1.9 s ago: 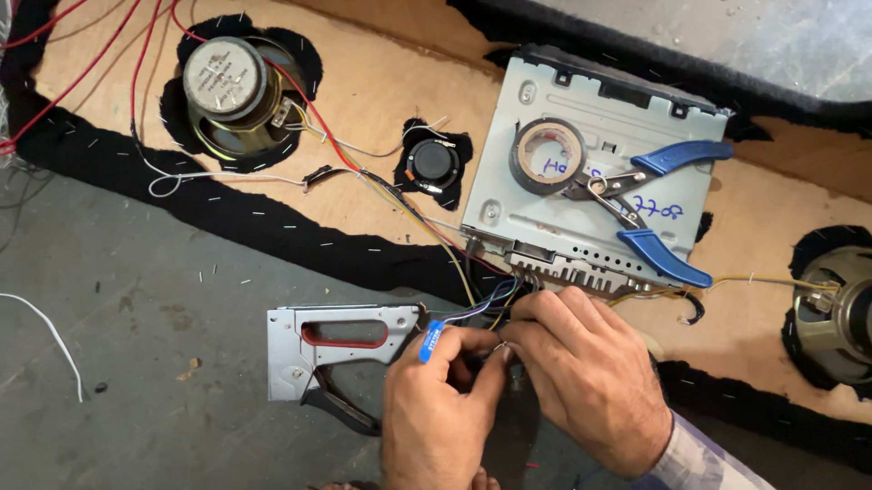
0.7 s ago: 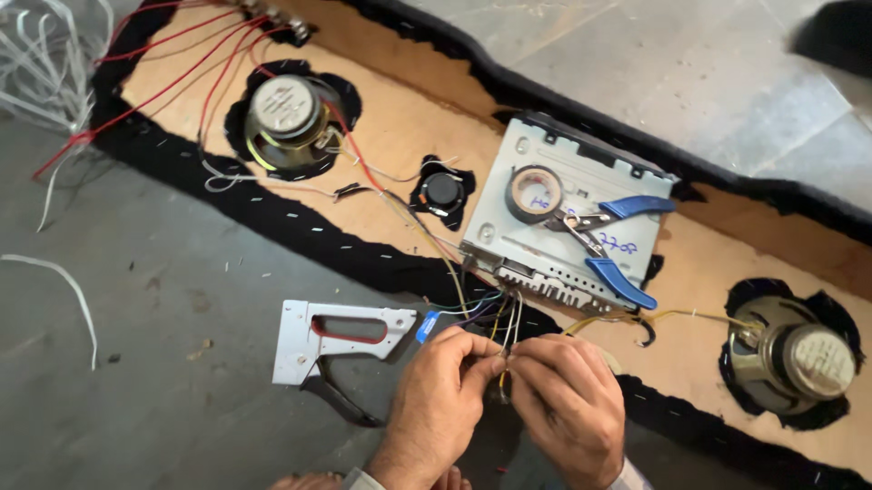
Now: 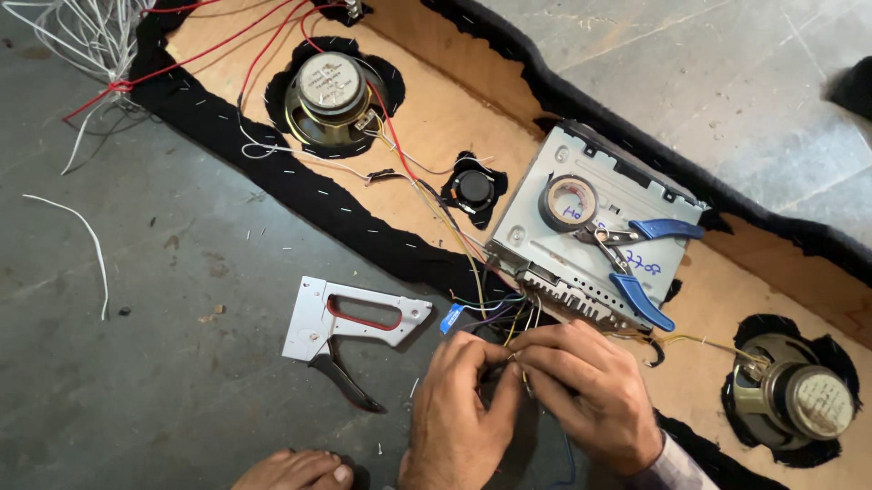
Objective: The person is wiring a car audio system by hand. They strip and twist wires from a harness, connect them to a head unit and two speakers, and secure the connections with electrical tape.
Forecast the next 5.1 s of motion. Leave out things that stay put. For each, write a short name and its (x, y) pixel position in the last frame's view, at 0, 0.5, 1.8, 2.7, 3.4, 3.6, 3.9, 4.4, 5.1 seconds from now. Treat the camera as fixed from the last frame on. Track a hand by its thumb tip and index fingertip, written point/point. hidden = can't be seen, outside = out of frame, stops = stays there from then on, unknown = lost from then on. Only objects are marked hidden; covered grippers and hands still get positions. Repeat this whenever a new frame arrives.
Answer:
multicolored wiring harness: (515, 320) (510, 319) (498, 317) (483, 321) (492, 317) (490, 317) (493, 311) (511, 323) (510, 327)
yellow speaker wire: (654, 340) (655, 340) (667, 339) (670, 339) (671, 341) (672, 339) (655, 342) (621, 336) (616, 335)
left hand: (518, 369)/(502, 363) (524, 366)/(503, 360) (507, 367)/(490, 366) (508, 365)/(495, 366) (503, 366)/(487, 365) (503, 371)/(487, 370) (503, 365)/(493, 358) (500, 368)/(507, 367) (504, 374)/(498, 370)
right hand: (529, 369)/(524, 352) (536, 368)/(528, 353) (528, 369)/(514, 340) (511, 342)/(502, 331) (522, 360)/(504, 343) (522, 360)/(511, 344) (523, 357)/(509, 331) (521, 370)/(529, 349) (515, 386)/(524, 374)

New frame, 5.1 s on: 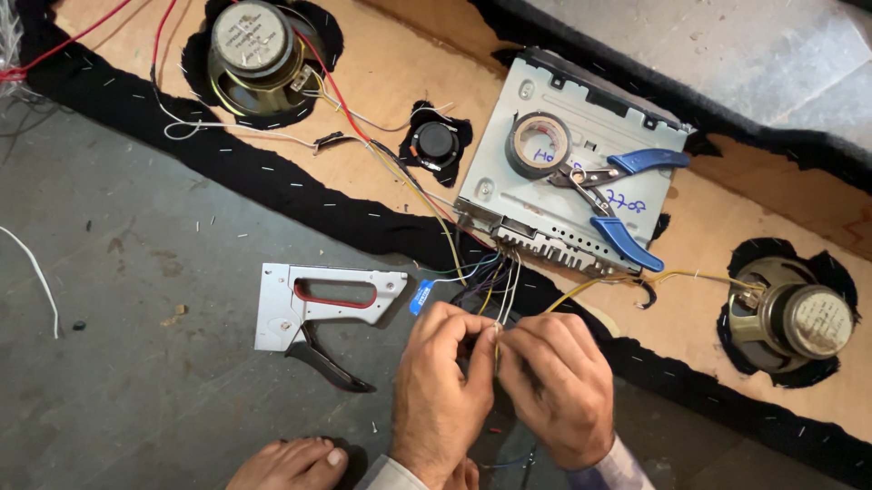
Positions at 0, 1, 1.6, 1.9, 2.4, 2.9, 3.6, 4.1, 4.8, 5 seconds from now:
multicolored wiring harness: (493, 284) (494, 282) (476, 275) (477, 277) (469, 277) (463, 278) (471, 284) (494, 284) stops
yellow speaker wire: (604, 279) (608, 278) (631, 280) (634, 280) (639, 280) (660, 277) (652, 280) (600, 281) stops
right hand: (505, 345)/(511, 332) (515, 346)/(511, 320) (513, 316)/(495, 300) (503, 317)/(495, 307) (488, 308)/(485, 300) (487, 303)/(479, 289) (509, 329)/(502, 307) (520, 343)/(524, 306) (508, 333)/(513, 319) (511, 343)/(513, 324)

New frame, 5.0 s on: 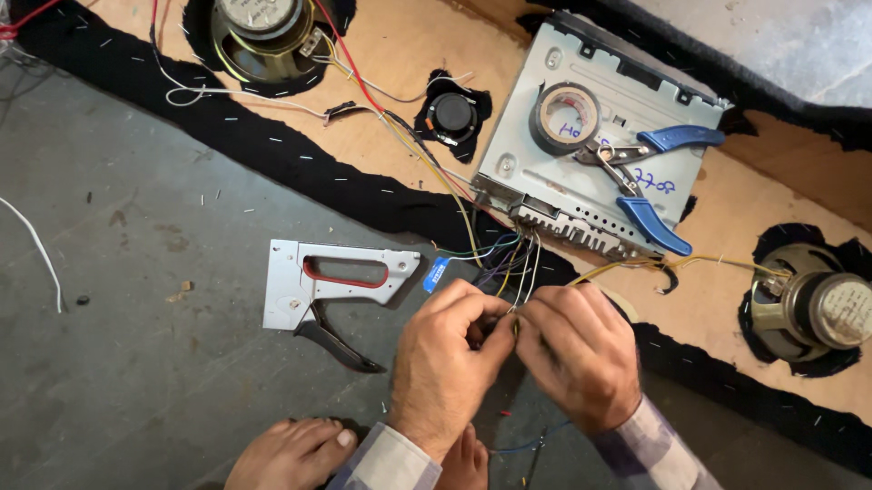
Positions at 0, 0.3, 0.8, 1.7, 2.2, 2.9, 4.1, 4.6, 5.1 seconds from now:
multicolored wiring harness: (510, 264) (511, 267) (507, 257) (480, 271) (496, 260) (480, 262) (492, 264) stops
yellow speaker wire: (617, 265) (661, 264) (627, 264) (694, 260) (685, 262) (683, 262) (688, 261) (687, 261) (696, 261)
right hand: (523, 323)/(527, 304) (543, 307)/(538, 286) (539, 328)/(519, 294) (514, 297)/(521, 277) (532, 298)/(512, 280) (525, 313)/(510, 290) (537, 324)/(532, 294) (531, 318)/(525, 294) (529, 311)/(516, 294)

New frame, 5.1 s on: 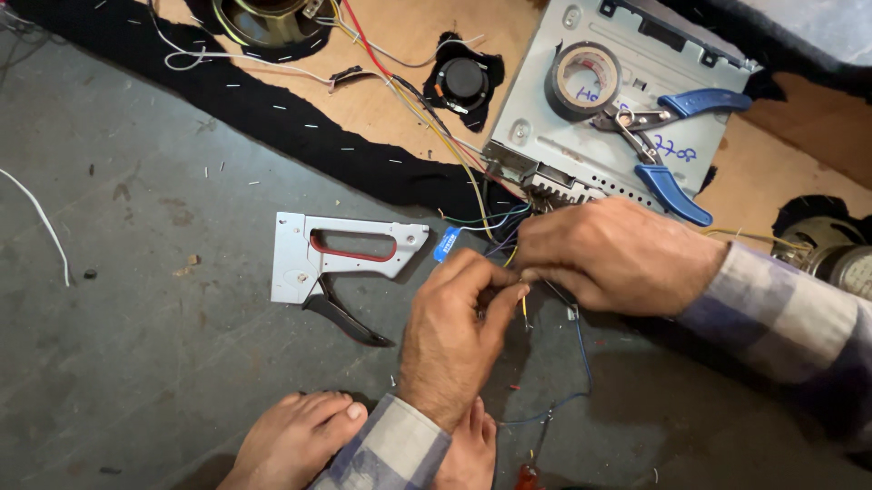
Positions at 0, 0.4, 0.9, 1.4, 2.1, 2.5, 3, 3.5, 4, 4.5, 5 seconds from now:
multicolored wiring harness: (505, 231) (501, 231) (516, 231) (502, 229) (523, 238) (514, 236) (513, 235) (513, 238) (512, 240) (516, 237) (519, 229)
yellow speaker wire: (715, 231) (705, 234) (688, 236) (711, 233) (636, 235) (638, 236) (637, 234) (637, 235) (646, 235) stops
left hand: (523, 289)/(509, 287) (522, 288)/(508, 289) (523, 287)/(514, 284) (520, 293)/(507, 290) (516, 286)/(507, 280) (496, 286)/(503, 265) (499, 292)/(504, 283) (496, 290)/(492, 285) (500, 298)/(494, 291) (498, 279)/(492, 275) (521, 282)/(512, 272)
right hand: (540, 284)/(526, 267) (514, 262)/(528, 262) (553, 287)/(535, 268) (544, 287)/(519, 268) (594, 298)/(585, 269) (523, 313)/(532, 283) (526, 298)/(537, 296) (550, 287)/(544, 285) (553, 313)/(556, 298) (558, 278)/(553, 261) (540, 270)/(536, 258)

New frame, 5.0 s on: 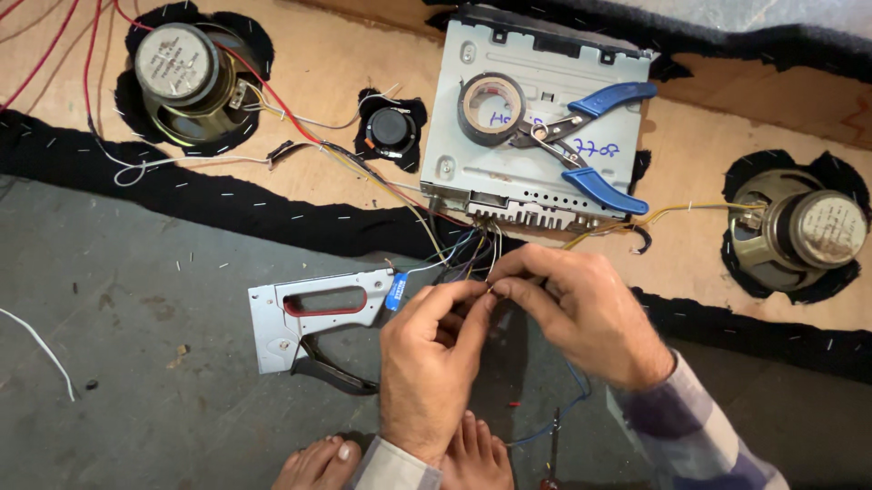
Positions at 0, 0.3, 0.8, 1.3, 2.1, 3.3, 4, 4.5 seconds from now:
right hand: (506, 285)/(501, 275) (525, 279)/(516, 269) (519, 287)/(502, 263) (519, 292)/(513, 230) (514, 313)/(510, 234) (548, 297)/(543, 251) (511, 302)/(511, 289) (509, 303)/(508, 290)

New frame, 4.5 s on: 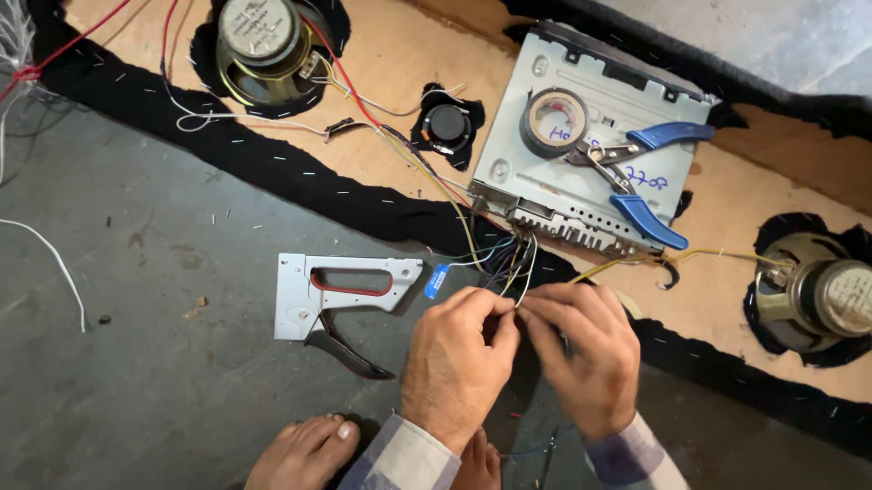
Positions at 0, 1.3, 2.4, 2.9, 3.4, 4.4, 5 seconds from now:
yellow speaker wire: (624, 260) (619, 265) (693, 255) (678, 260) (675, 260) (630, 261) (670, 261)
right hand: (529, 316)/(532, 303) (541, 334)/(533, 312) (539, 288)/(527, 276) (543, 320)/(533, 304) (544, 316)/(534, 290) (531, 318)/(542, 307) (534, 314)/(532, 296)

